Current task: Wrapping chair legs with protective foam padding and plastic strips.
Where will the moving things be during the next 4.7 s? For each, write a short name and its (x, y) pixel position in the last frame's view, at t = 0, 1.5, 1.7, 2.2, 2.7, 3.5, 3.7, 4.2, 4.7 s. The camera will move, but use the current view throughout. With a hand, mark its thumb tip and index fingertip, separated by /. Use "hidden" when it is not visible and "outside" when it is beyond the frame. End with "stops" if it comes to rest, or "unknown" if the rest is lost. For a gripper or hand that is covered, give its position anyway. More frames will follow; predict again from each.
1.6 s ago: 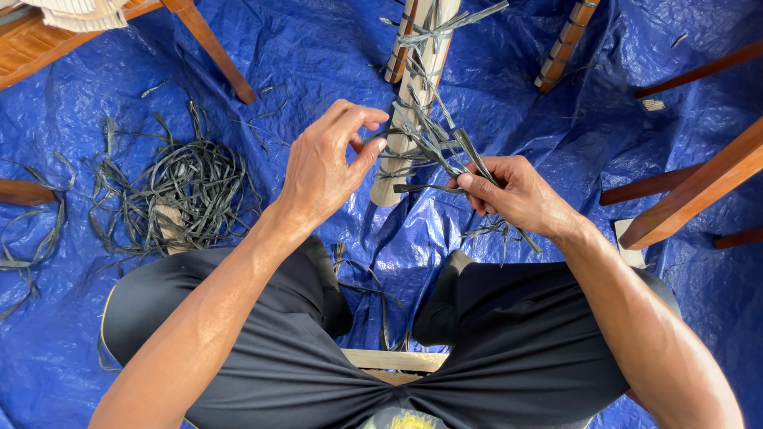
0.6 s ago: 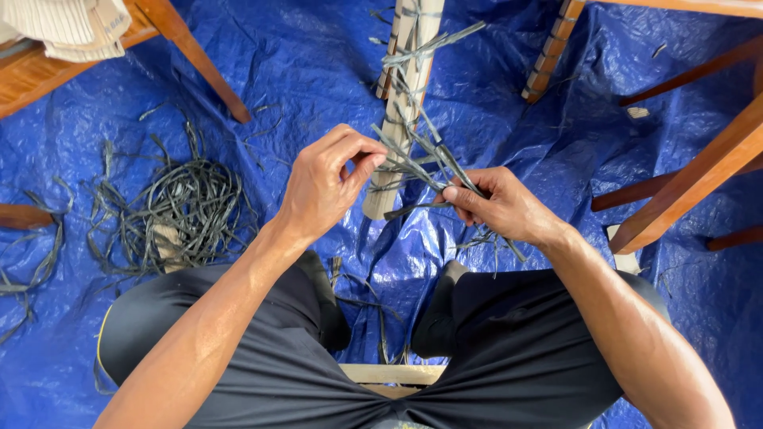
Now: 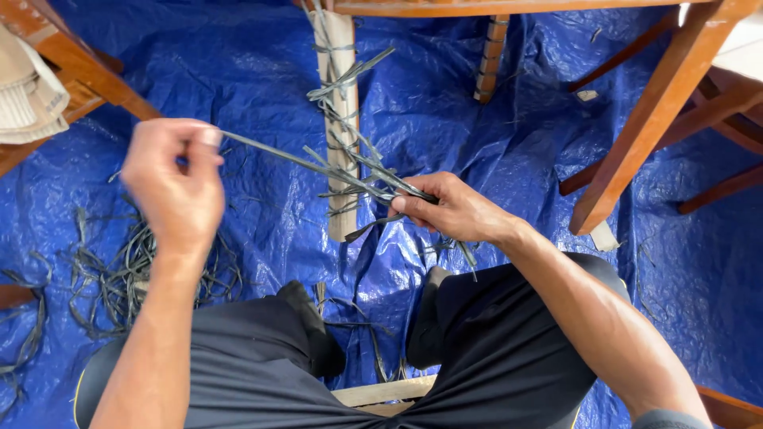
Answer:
bundle of grey plastic strips: (403, 193) (395, 154) (393, 161) (379, 171) (352, 195) (351, 195) (350, 191) (352, 186) (354, 183)
left hand: (207, 124)/(204, 135) (315, 131)/(314, 131) (328, 140)/(325, 135) (223, 142)/(201, 122) outside outside outside outside outside
right hand: (394, 202)/(393, 216) (385, 170)/(378, 185) (381, 171)/(375, 189) (363, 181)/(364, 194) (337, 210)/(347, 216) (338, 211)/(347, 214) (337, 207)/(346, 210) (338, 198)/(346, 202) (340, 197)/(352, 200)

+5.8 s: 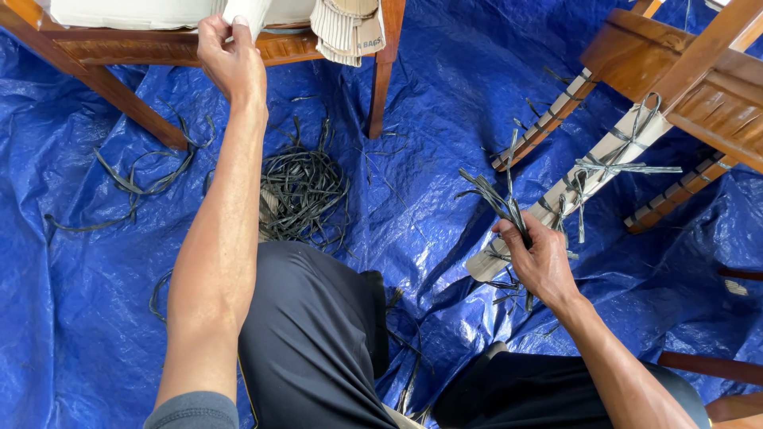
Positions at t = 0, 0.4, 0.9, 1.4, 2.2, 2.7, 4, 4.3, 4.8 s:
bundle of grey plastic strips: (515, 219) (517, 219) (520, 218) (524, 217) (633, 226) (690, 269) outside outside outside
cream padding sleeve: (248, 14) (253, 18) (262, 19) (310, 30) (455, 156) (743, 204) outside outside outside
left hand: (238, 19)/(237, 24) (242, 25)/(239, 27) (247, 23)/(248, 25) (295, 50)/(302, 17) (437, 142)/(444, 129) (570, 223)/(575, 226) outside (760, 367)/(757, 364) (737, 342)/(742, 343)
right hand: (499, 223)/(498, 231) (502, 222)/(500, 228) (505, 221)/(504, 227) (508, 218)/(506, 226) (619, 205)/(621, 230) (729, 238)/(696, 247) outside outside outside

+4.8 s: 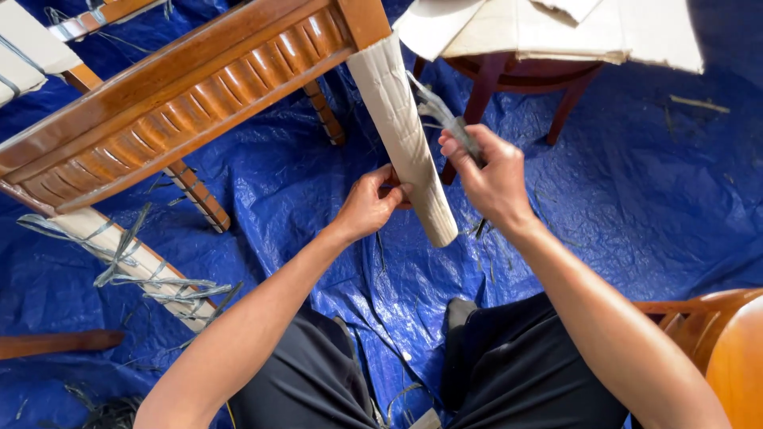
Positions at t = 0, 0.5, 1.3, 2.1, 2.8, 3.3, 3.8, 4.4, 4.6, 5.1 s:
bundle of grey plastic strips: (471, 145) (439, 123) (468, 161) (504, 164) (506, 172) (509, 175) (507, 178) (546, 236) (483, 271) (483, 271)
single grey plastic strip: hidden hidden hidden hidden hidden hidden (449, 155) (459, 168) (452, 161) (466, 144)
left hand: (410, 186)/(415, 178) (422, 187)/(421, 181) (411, 175)/(401, 173) (414, 166)/(420, 143) (442, 147)/(436, 142) (441, 142)/(435, 128) (441, 147)/(437, 146) stops
right hand: (454, 136)/(451, 130) (404, 153)/(424, 116) (421, 156)/(433, 144) (457, 137)/(461, 142) (462, 141)/(452, 159) (457, 156)/(452, 169) (469, 170)/(464, 181) (528, 236)/(523, 232) (486, 232)/(487, 219) (463, 154)/(472, 122)

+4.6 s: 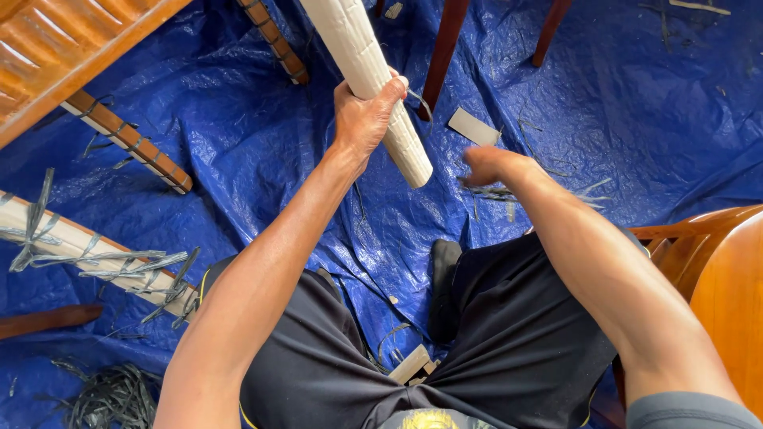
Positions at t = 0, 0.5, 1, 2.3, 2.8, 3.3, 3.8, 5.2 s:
single grey plastic strip: (417, 98) (432, 75) (428, 45) (323, 50) (323, 50) (348, 74) (342, 72) (369, 81)
left hand: (407, 82)/(402, 82) (401, 80)/(399, 81) (402, 80)/(399, 82) (391, 84)/(344, 39) (372, 83)/(348, 71) (355, 78)/(360, 52) (351, 70)/(353, 63) (366, 77)/(354, 84)
right hand: (467, 179)/(467, 166) (429, 88)/(439, 48) (419, 48)/(401, 47) (361, 78)/(373, 42) (363, 66)/(373, 40) (363, 65)/(372, 43) (364, 74)/(373, 51) (378, 85)/(380, 77)

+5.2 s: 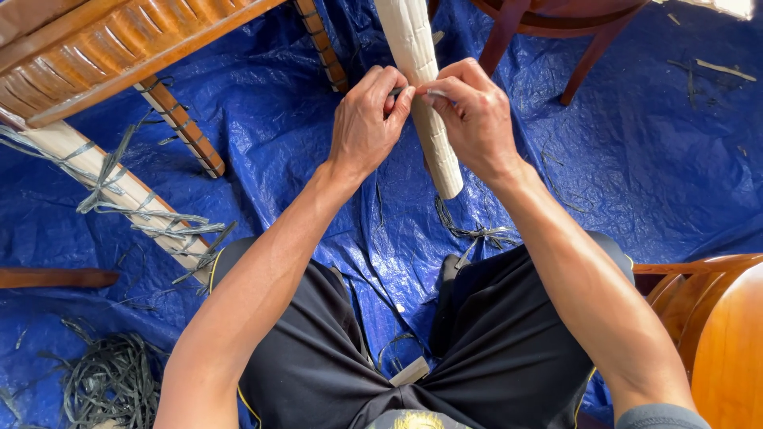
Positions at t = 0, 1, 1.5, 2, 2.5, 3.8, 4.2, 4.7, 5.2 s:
single grey plastic strip: (417, 92) (404, 89) (416, 108) (415, 87) (423, 82) (414, 82) (416, 74) (415, 84) (409, 88)
left hand: (415, 88)/(402, 92) (385, 57)/(383, 66) (405, 88)/(396, 96) (391, 87)/(394, 93) (375, 76)/(381, 79) (358, 57)/(365, 73) (410, 79)/(415, 86) (402, 76)/(405, 71) (417, 89)/(412, 79)
right hand: (425, 96)/(428, 89) (412, 95)/(407, 91) (420, 102)/(418, 93) (421, 94)/(427, 89) (445, 76)/(449, 84) (431, 79)/(430, 72) (422, 70)/(426, 65) (418, 81)/(417, 82) (423, 92)/(422, 79)

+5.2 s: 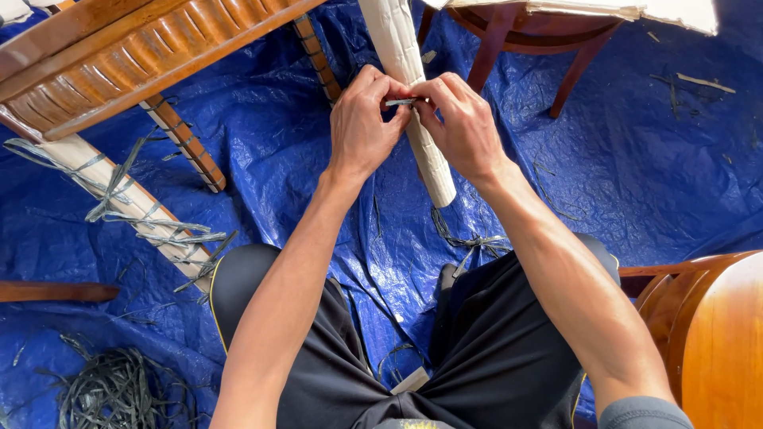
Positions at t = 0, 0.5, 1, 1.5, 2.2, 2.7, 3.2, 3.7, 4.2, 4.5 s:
bundle of grey plastic strips: (475, 242) (475, 242) (475, 242) (475, 242) (475, 242) (471, 219) (524, 151) (536, 168) (593, 133) (585, 131)
single grey plastic strip: (403, 102) (410, 108) (416, 88) (417, 98) (409, 92) stops
left hand: (410, 104)/(406, 94) (410, 86)/(403, 98) (409, 86)/(411, 94) (391, 80)/(395, 87) (380, 155)/(375, 130) (339, 180)/(335, 158) (427, 182)/(427, 162) (442, 155)/(448, 115) (499, 169)/(491, 137) (492, 171)/(493, 142)
right hand: (416, 107)/(415, 95) (415, 98)/(420, 95) (417, 105)/(419, 99) (436, 99)/(442, 101) (503, 228)/(494, 200) (484, 227)/(481, 222) (520, 169)/(527, 166) (496, 167)/(492, 174) (533, 159)/(520, 153) (531, 160)/(518, 156)

